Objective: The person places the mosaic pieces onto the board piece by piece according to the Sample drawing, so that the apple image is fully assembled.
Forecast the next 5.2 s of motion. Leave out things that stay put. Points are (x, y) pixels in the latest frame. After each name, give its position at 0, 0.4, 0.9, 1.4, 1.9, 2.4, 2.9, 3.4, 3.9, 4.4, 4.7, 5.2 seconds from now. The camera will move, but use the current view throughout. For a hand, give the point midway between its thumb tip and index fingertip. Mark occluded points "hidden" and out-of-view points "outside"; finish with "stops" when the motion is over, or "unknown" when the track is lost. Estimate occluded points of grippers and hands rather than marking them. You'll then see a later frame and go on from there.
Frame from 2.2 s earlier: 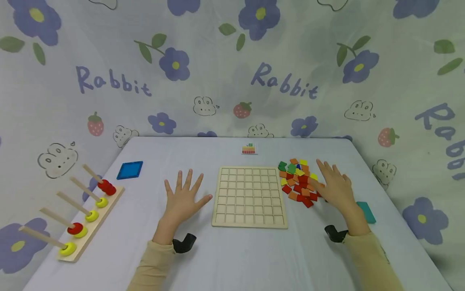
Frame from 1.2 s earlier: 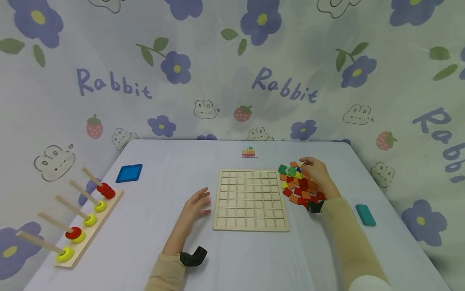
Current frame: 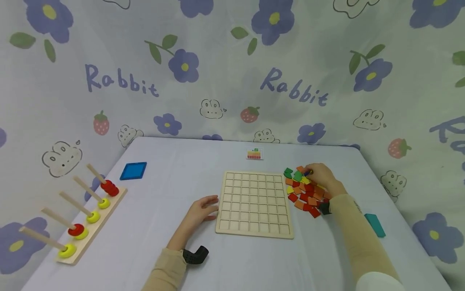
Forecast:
blue semicircle mosaic piece: (307, 173) (283, 161) (250, 171) (246, 183) stops
green quarter-circle mosaic piece: (288, 171) (288, 171) (288, 171) (288, 171) (288, 171) (288, 171) (288, 171) (288, 171) (284, 170) (279, 166) (268, 166) (255, 173)
right hand: (302, 175) (276, 162) (246, 170) (240, 182) (240, 182) (241, 178) (278, 165) (285, 168) (282, 168) (277, 166) (264, 164) (250, 171)

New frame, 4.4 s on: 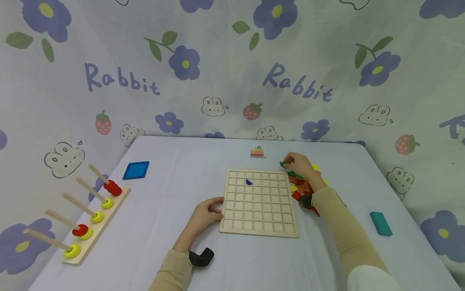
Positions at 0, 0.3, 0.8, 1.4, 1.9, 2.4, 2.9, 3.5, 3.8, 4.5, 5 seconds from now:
green quarter-circle mosaic piece: (283, 164) (271, 164) (258, 172) stops
green square mosaic piece: (302, 175) (302, 175) (302, 175) (302, 175) (302, 175) (302, 175) (302, 175) (303, 174) (298, 170) (268, 173) (266, 174)
right hand: (280, 164) (267, 163) (253, 169) (254, 173) (254, 175) (277, 156) (299, 170) (297, 174) (295, 167) (266, 172) (264, 172)

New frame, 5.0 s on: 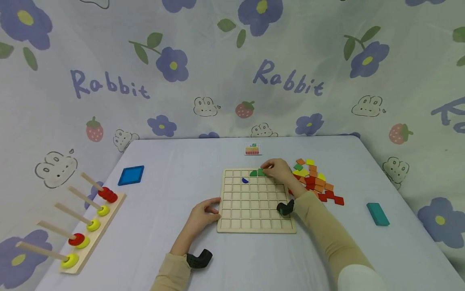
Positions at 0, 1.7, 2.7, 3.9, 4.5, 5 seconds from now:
green quarter-circle mosaic piece: (287, 170) (287, 170) (283, 166) (265, 177) stops
right hand: (258, 170) (285, 165) (279, 165) (261, 175) stops

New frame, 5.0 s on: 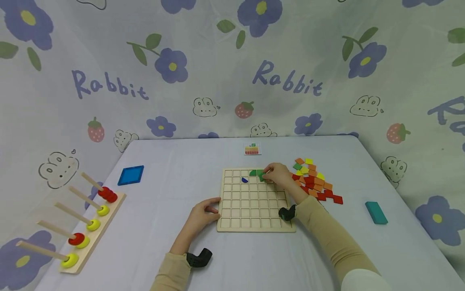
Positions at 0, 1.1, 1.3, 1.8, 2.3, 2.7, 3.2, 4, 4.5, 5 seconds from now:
green quarter-circle mosaic piece: (297, 167) (297, 167) (297, 167) (297, 167) (297, 167) (297, 167) (297, 165) (261, 172) (254, 178) (253, 179)
right hand: (259, 176) (258, 178) (259, 177) (278, 161) (293, 161) (294, 166) (293, 166) (259, 171) (250, 176) (248, 177)

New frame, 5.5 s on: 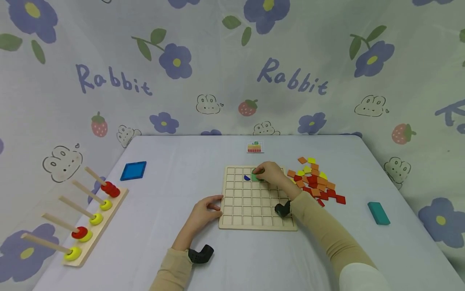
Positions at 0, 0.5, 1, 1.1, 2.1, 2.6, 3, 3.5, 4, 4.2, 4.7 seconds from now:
yellow square mosaic piece: (307, 170) (307, 170) (307, 170) (307, 170) (307, 170) (308, 169) (303, 166) (262, 172) (235, 177) (231, 183) (230, 185)
right hand: (250, 176) (250, 174) (272, 165) (279, 163) (304, 169) (304, 170) (297, 166) (259, 172) (230, 177) (226, 181) (225, 183)

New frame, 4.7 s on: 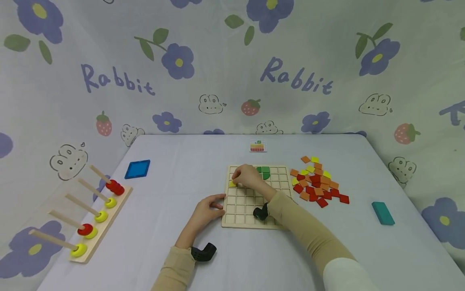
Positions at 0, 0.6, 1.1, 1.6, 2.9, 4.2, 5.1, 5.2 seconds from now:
yellow square mosaic piece: (311, 169) (311, 169) (311, 169) hidden (310, 168) (243, 181) (241, 184) (241, 184)
right hand: (228, 182) (229, 183) (233, 176) (283, 159) (307, 169) (239, 181) (237, 184) (237, 184)

